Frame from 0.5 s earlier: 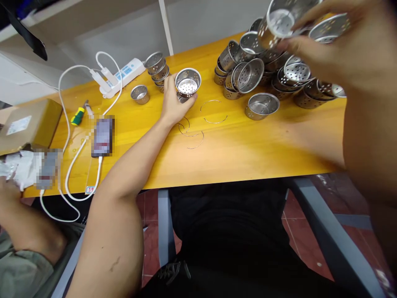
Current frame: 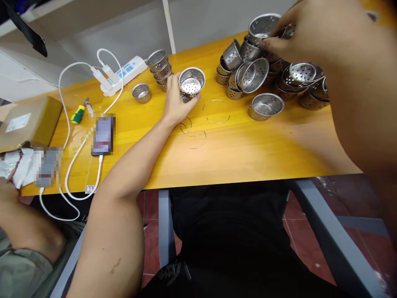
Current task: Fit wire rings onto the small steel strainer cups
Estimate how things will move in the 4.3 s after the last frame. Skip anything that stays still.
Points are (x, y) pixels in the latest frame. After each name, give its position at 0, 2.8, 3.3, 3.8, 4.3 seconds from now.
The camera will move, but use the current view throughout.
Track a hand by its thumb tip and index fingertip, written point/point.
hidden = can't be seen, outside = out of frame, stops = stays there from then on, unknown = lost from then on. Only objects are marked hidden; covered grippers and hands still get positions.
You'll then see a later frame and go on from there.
perforated steel strainer cup: (266, 107) (266, 106) (265, 85) (264, 61) (263, 33)
left hand: (199, 97)/(186, 75) (202, 100)/(200, 77) stops
right hand: (245, 43)/(271, 35) (256, 115)/(267, 97) unknown

